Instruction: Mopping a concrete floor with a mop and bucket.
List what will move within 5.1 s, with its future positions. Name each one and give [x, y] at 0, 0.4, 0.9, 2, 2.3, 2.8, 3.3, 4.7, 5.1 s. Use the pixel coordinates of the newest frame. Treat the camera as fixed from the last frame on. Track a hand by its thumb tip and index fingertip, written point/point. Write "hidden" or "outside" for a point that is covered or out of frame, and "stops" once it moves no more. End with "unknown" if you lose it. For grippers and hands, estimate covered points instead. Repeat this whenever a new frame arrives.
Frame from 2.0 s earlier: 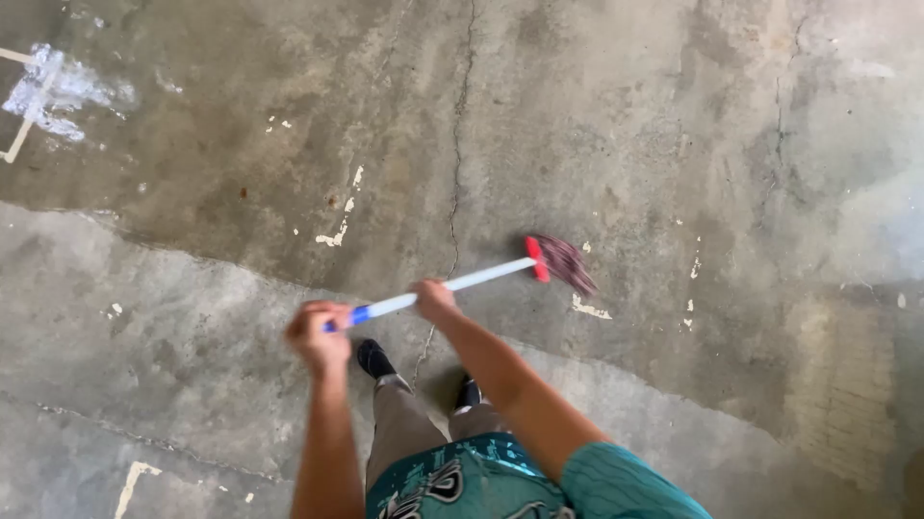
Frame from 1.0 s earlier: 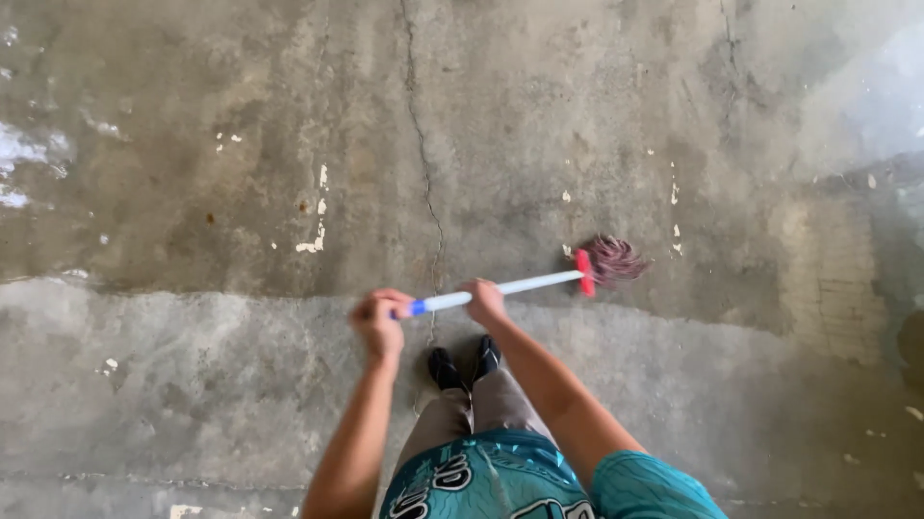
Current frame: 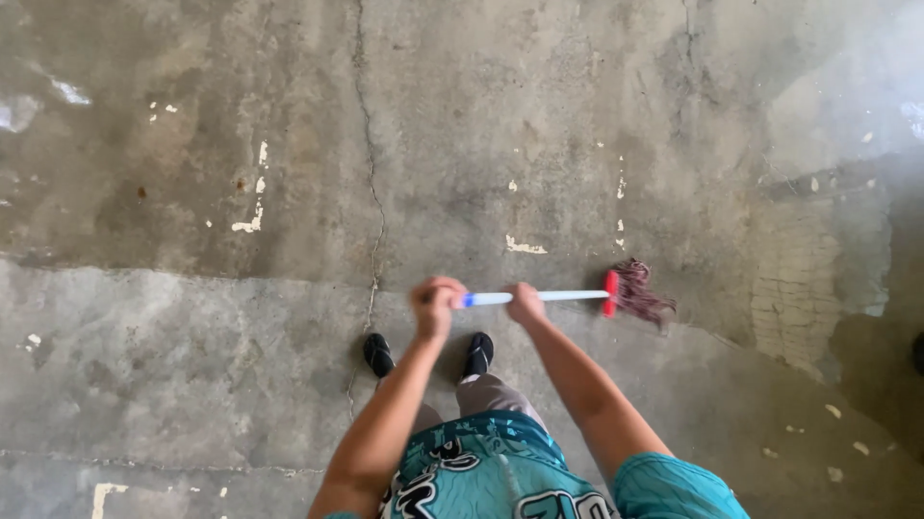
string mop with white handle and red head: [546, 296] [424, 292] [596, 281] [607, 323] [524, 311] [480, 318] [647, 327] [542, 339] [579, 335]
left hand: [450, 293]/[458, 293] [284, 299]/[260, 290] [512, 274]/[513, 268] [527, 321]/[535, 319] [422, 325]/[430, 319] [362, 346]/[369, 342] [570, 331]/[578, 332] [457, 377]/[469, 364] [480, 332]/[481, 325]
right hand: [512, 299]/[501, 290] [385, 302]/[369, 283] [557, 284]/[547, 276] [562, 317]/[558, 313] [483, 308]/[470, 300] [434, 317]/[423, 307] [598, 324]/[592, 315] [476, 343]/[461, 335] [524, 331]/[509, 311]

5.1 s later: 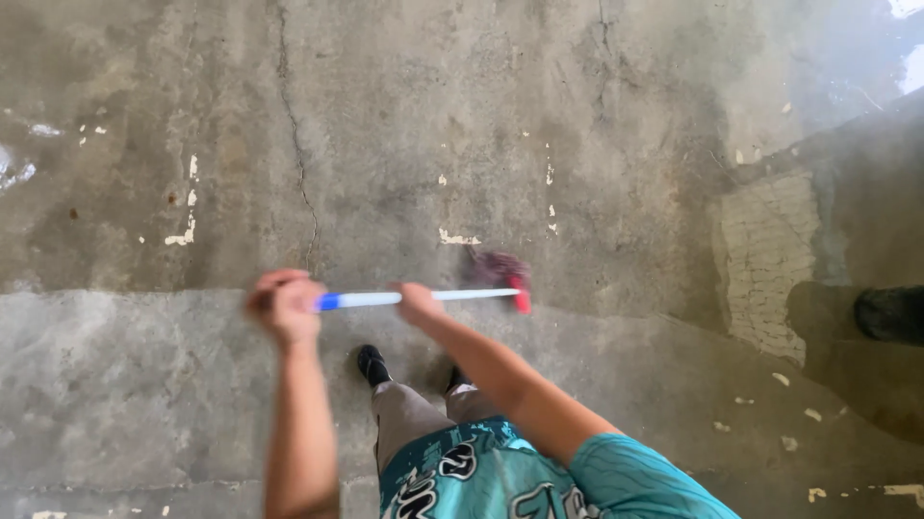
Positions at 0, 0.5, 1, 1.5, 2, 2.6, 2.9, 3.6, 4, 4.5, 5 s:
string mop with white handle and red head: [437, 296] [542, 308] [336, 331] [555, 320] [554, 310] [629, 314] [673, 333] [615, 304] [647, 296] [649, 303] [839, 344]
left hand: [293, 285]/[295, 279] [456, 301]/[466, 301] [164, 356]/[148, 354] [464, 303]/[459, 301] [458, 322]/[463, 315] [556, 286]/[559, 298] [592, 311]/[600, 314] [551, 305]/[555, 300] [574, 293]/[580, 297] [569, 299]/[575, 293] [791, 336]/[805, 339]
right hand: [401, 302]/[386, 284] [511, 308]/[504, 300] [287, 341]/[289, 329] [502, 315]/[504, 311] [499, 317]/[496, 315] [572, 304]/[565, 298] [619, 325]/[614, 314] [559, 303]/[552, 294] [596, 299]/[587, 290] [582, 298]/[575, 290] [769, 346]/[785, 331]

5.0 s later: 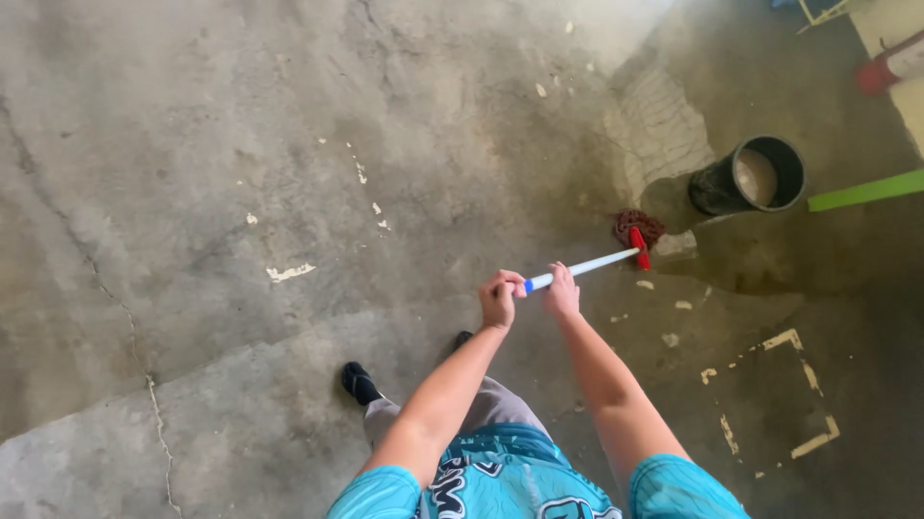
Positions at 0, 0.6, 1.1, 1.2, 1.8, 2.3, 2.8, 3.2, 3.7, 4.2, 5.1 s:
string mop with white handle and red head: [579, 268] [449, 286] [585, 260] [565, 261] [498, 259] [636, 245] [569, 249] [670, 253] [563, 240] [701, 234] [842, 253]
left hand: [511, 285]/[524, 283] [334, 326]/[346, 320] [504, 271]/[516, 271] [480, 275]/[490, 273] [394, 282]/[402, 278] [560, 246]/[570, 244] [485, 243]/[489, 235] [601, 247]/[610, 246] [488, 256]/[494, 252] [624, 232]/[633, 229] [792, 252]/[804, 250]
right hand: [547, 285]/[554, 265] [407, 310]/[390, 285] [546, 275]/[538, 267] [528, 278]/[521, 271] [449, 286]/[431, 255] [585, 262]/[579, 235] [507, 271]/[495, 236] [608, 263]/[610, 238] [496, 271]/[489, 232] [643, 250]/[643, 238] [766, 265]/[765, 257]

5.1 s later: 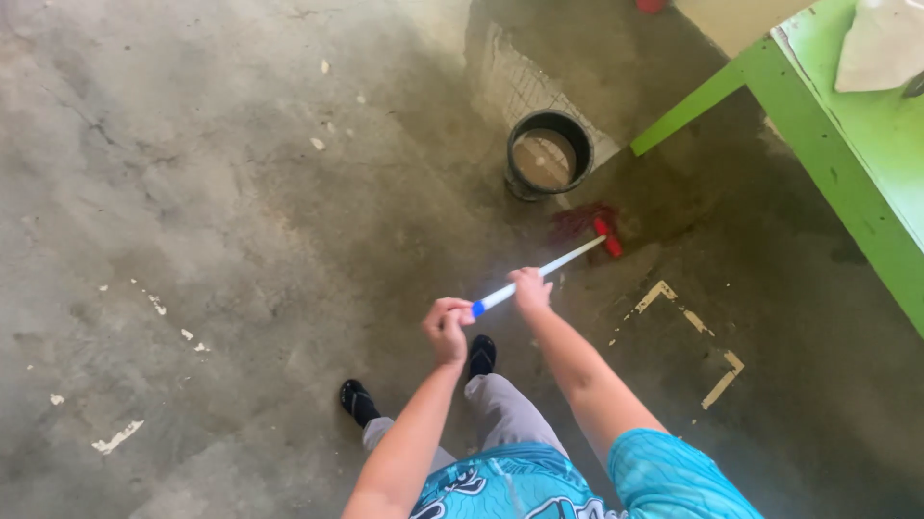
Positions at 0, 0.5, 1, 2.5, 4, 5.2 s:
string mop with white handle and red head: [547, 270] [468, 297] [598, 233] [682, 162] [543, 123] [602, 191]
black plastic bucket: [547, 156] [547, 156] [547, 156] [547, 156] [545, 156] [567, 220]
left hand: [456, 312]/[465, 307] [333, 381]/[345, 366] [519, 279]/[531, 276] [570, 195]/[566, 177] [531, 103]/[536, 119] [596, 176]/[596, 199]
right hand: [512, 289]/[509, 280] [430, 322]/[417, 314] [560, 258]/[554, 246] [617, 207]/[608, 192] [563, 208]/[559, 201] [614, 298]/[616, 284]

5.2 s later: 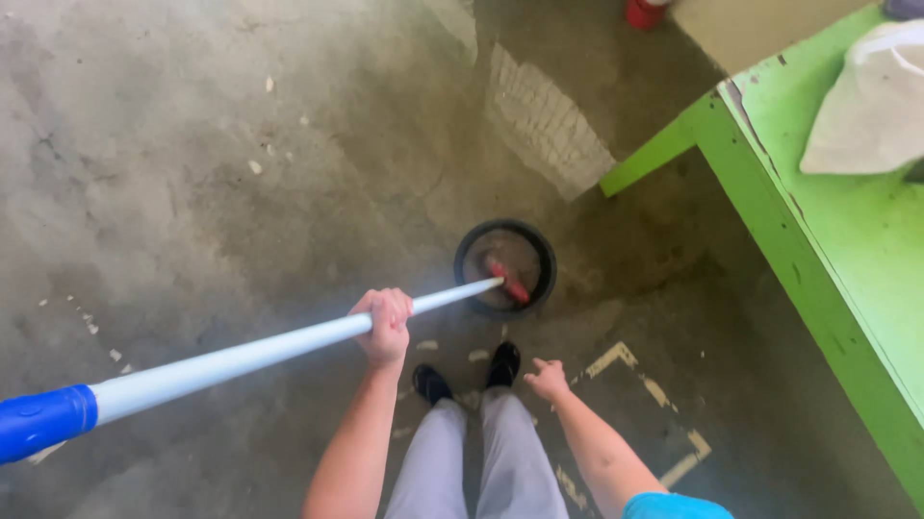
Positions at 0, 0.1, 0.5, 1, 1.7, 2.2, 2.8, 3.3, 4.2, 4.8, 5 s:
string mop with white handle and red head: [390, 314] [388, 321] [358, 321] [334, 363] [348, 375] [327, 435] [341, 375] [323, 367] [282, 429] [329, 419] [420, 353]
left hand: [379, 296]/[385, 321] [372, 303]/[379, 332] [293, 333]/[321, 367] outside outside unknown
right hand: [524, 376]/[535, 357] [534, 390]/[548, 368] [515, 312]/[519, 257] [461, 298]/[438, 281] [480, 317]/[456, 301] [468, 338]/[441, 319] [419, 331]/[411, 318] [398, 339]/[395, 327] [366, 366]/[367, 348] [362, 384]/[343, 362] [431, 358]/[412, 347]

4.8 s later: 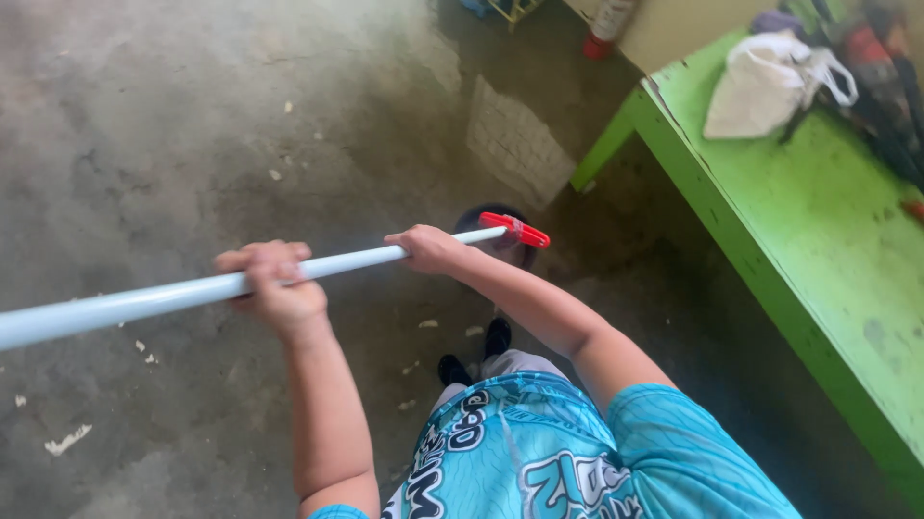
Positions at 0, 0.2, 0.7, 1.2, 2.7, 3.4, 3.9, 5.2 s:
string mop with white handle and red head: [390, 254] [435, 260] [583, 273] [684, 249] [664, 318] [625, 328] [663, 335] [514, 398]
right hand: [400, 263]/[387, 247] [443, 264]/[429, 255] [525, 299]/[514, 278] [645, 276]/[638, 266] [611, 331]/[604, 321] [568, 352]/[554, 341] [617, 353]/[604, 351] [466, 431]/[458, 416]

